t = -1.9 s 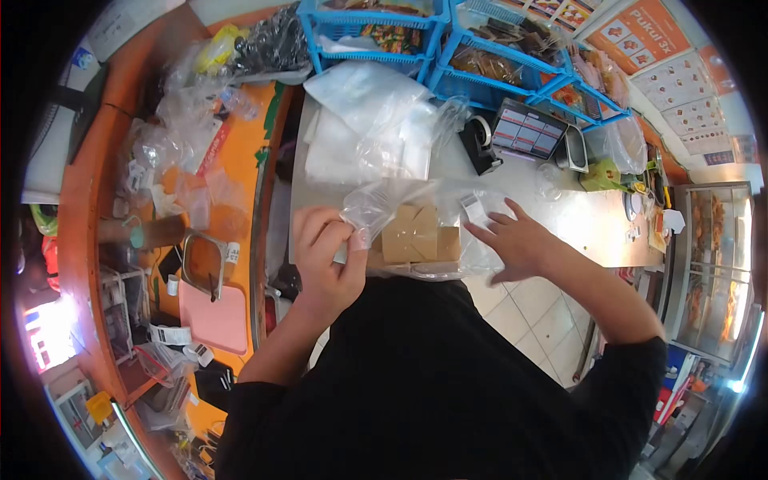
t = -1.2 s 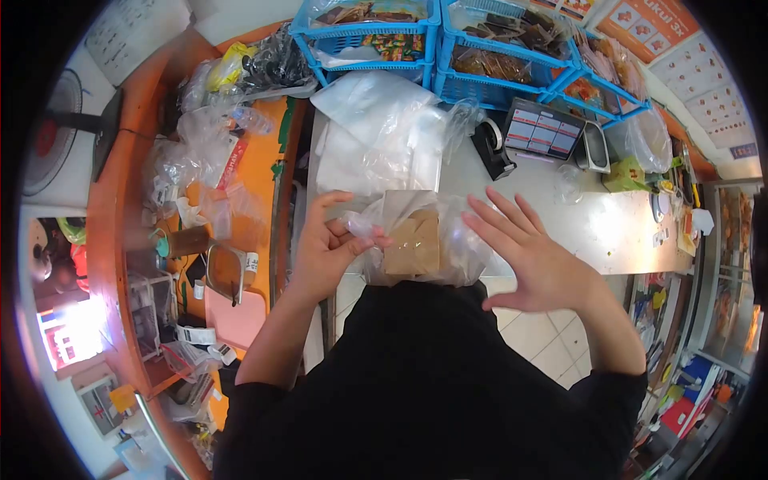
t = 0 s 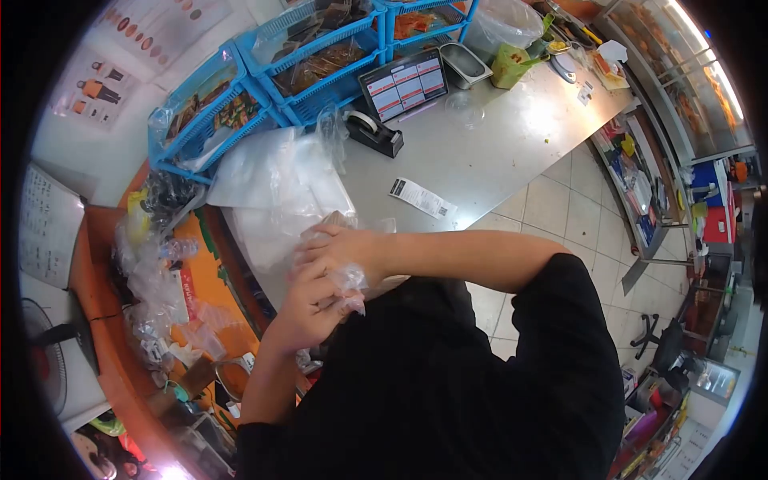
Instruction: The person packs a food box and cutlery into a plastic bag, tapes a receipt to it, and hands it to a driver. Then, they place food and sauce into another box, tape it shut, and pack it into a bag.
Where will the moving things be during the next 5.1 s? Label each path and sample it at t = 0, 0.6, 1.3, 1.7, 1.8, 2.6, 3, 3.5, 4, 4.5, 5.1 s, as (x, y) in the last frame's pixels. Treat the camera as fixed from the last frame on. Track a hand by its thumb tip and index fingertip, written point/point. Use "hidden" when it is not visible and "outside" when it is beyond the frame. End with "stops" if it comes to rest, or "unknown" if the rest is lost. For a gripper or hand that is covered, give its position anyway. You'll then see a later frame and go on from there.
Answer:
clear plastic bag with brown food boxes: (346, 252) (342, 259) (364, 271) (368, 262) stops
wrapped black plastic cutlery: hidden hidden hidden hidden (152, 197) (124, 218) (125, 226) (127, 246) (90, 230) (166, 234) (345, 192)
left hand: (352, 298)/(356, 289) (338, 265)/(334, 254) (211, 329)/(202, 283) (160, 195)/(143, 200) (173, 191)/(159, 193) (117, 221)/(117, 219) (120, 231)/(117, 229) (111, 255)/(109, 250) (83, 255)/(86, 249) (162, 239)/(163, 211) (172, 229)/(170, 214)
right hand: (345, 309)/(296, 276) (332, 302)/(299, 270) (425, 271)/(389, 232) (494, 169)/(486, 152) (494, 213)/(490, 200) (156, 198)/(158, 196) (122, 210)/(134, 208) (120, 208)/(124, 211) (110, 234)/(115, 227) (143, 280)/(151, 261) (303, 206)/(320, 193)

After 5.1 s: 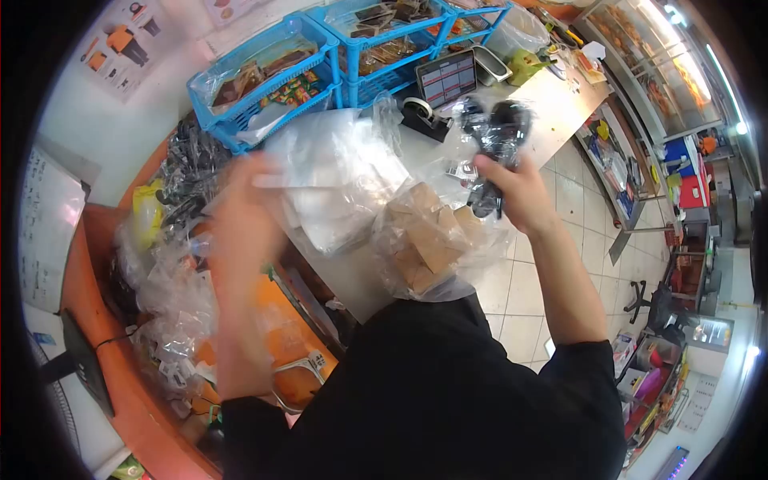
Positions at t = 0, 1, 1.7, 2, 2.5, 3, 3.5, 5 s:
clear plastic bag with brown food boxes: (432, 238) (411, 240) (427, 229) (422, 235) (425, 239) (427, 231) (422, 236) (422, 236)
wrapped black plastic cutlery: (494, 150) (410, 214) (408, 212) (424, 205) (424, 205) (435, 198) (408, 212) (400, 203)
left hand: (281, 183)/(275, 166) (378, 207)/(363, 193) (382, 220)/(380, 207) (364, 216)/(366, 211) (415, 211)/(421, 200) (446, 221)/(433, 190) (449, 220)/(455, 232) (383, 297)/(353, 268)
right hand: (479, 155)/(478, 149) (433, 224)/(418, 207) (405, 213)/(408, 195) (481, 209)/(472, 182) (517, 217)/(517, 213) (528, 201)/(510, 172) (494, 186)/(469, 134) (413, 226)/(414, 230)

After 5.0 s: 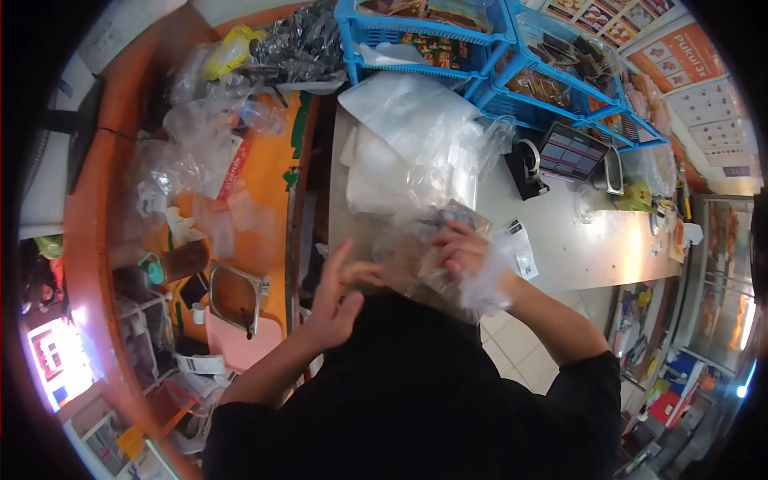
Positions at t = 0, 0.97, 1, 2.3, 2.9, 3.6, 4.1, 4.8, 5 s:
clear plastic bag with brown food boxes: (442, 262) hidden hidden (466, 280) (466, 259) (472, 264) (447, 269) (430, 259) (432, 257)
wrapped black plastic cutlery: (450, 222) (504, 199) (507, 99) hidden (437, 252) (446, 248) (438, 242) (425, 234) (431, 233)
left hand: (368, 295)/(364, 246) (500, 249)/(523, 311) (500, 252)/(517, 320) (435, 282)/(452, 278) (433, 299)/(444, 277) (437, 294)/(443, 275) (455, 274)/(448, 268) (447, 293)/(448, 281) (446, 293)/(448, 285)

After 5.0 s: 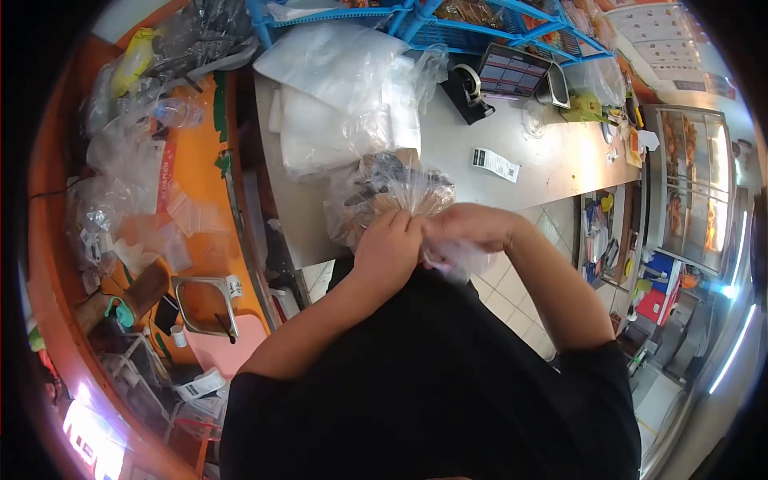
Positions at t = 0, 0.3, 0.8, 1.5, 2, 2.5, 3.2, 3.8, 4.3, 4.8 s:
clear plastic bag with brown food boxes: (390, 202) (391, 201) (385, 201) (393, 201) (396, 199) (397, 191) (393, 190) (409, 204) (401, 207) (399, 205)
wrapped black plastic cutlery: (382, 178) (383, 178) (383, 178) (396, 175) (401, 178) (404, 176) (400, 175) (408, 170) (403, 172) (393, 173)
white printed receipt: (496, 164) (496, 164) (496, 164) (496, 164) (496, 164) (496, 164) (496, 164) (488, 163) (459, 159) (421, 218)
left hand: (415, 236)/(415, 227) (418, 236)/(417, 229) (409, 229)/(407, 218) (397, 208)/(391, 197) (398, 207)/(397, 198) (396, 206)/(395, 198) (382, 204)/(386, 202) (476, 198)/(475, 189) (438, 226)/(432, 217) (435, 229)/(428, 202)
right hand: (423, 224)/(417, 250) (434, 223)/(426, 227) (417, 208)/(418, 207) (415, 214)/(417, 207) (416, 217)/(421, 212) (412, 219)/(416, 212) (418, 226)/(411, 214) (498, 158)/(500, 143) (470, 154)/(453, 154) (505, 106)/(506, 97)

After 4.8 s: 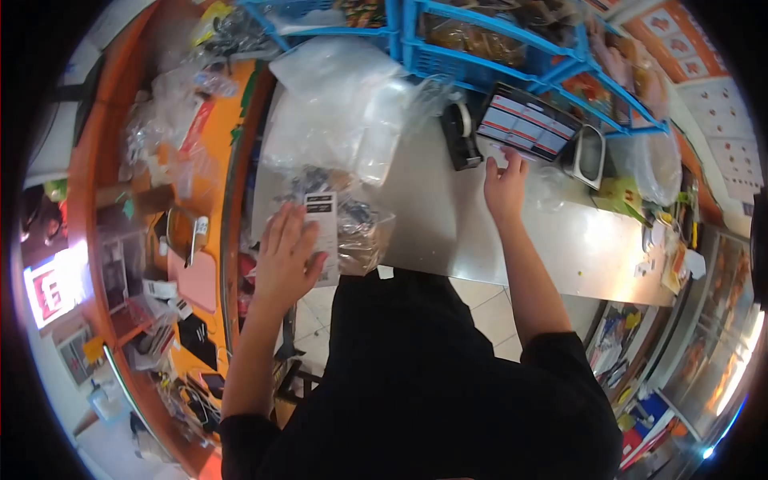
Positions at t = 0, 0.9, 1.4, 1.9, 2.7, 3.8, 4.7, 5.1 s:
white printed receipt: (322, 236) (324, 239) (318, 246) (319, 240) (321, 244) (315, 258) (313, 251) (310, 251)
left hand: (322, 250)/(317, 221) (317, 257)/(317, 228) (316, 260)/(311, 230) (317, 258)/(312, 230) (318, 262)/(319, 228) (312, 268)/(312, 238) (311, 267)/(308, 235) (292, 266)/(285, 229)
right hand: (484, 154)/(494, 146) (474, 175)/(476, 177) (332, 200)/(349, 183) (340, 183)/(355, 162) (473, 168)/(472, 173) (328, 287)/(327, 286) (344, 291)/(350, 300) (351, 306)/(368, 308)

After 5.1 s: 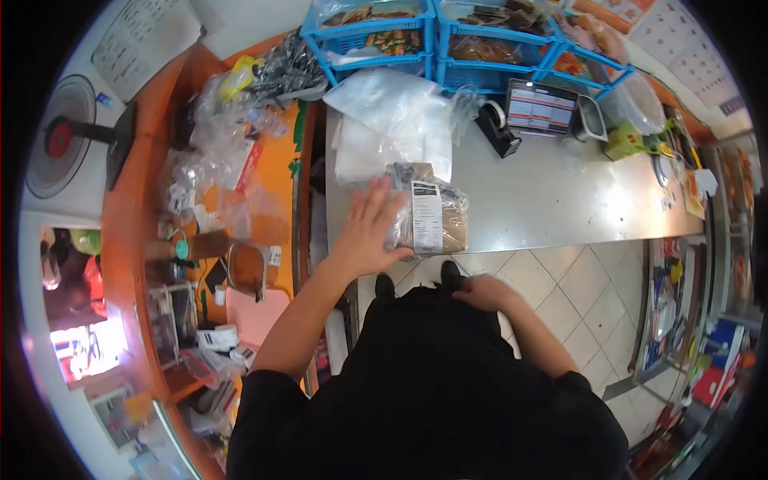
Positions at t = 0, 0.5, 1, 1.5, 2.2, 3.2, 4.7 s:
clear plastic bag with brown food boxes: (420, 212) (414, 218) (379, 220) (89, 205) (87, 315) hidden hidden
white printed receipt: (427, 216) (304, 207) (148, 207) (54, 216) hidden hidden hidden
left hand: (409, 238)/(402, 199) (349, 264)/(340, 258) (422, 418)/(425, 418) (375, 384)/(377, 383) (298, 361)/(303, 361) (396, 331)/(396, 333) (378, 401)/(379, 402)
right hand: (453, 290)/(467, 292) (377, 226)/(367, 218) (316, 157)/(330, 176) unknown

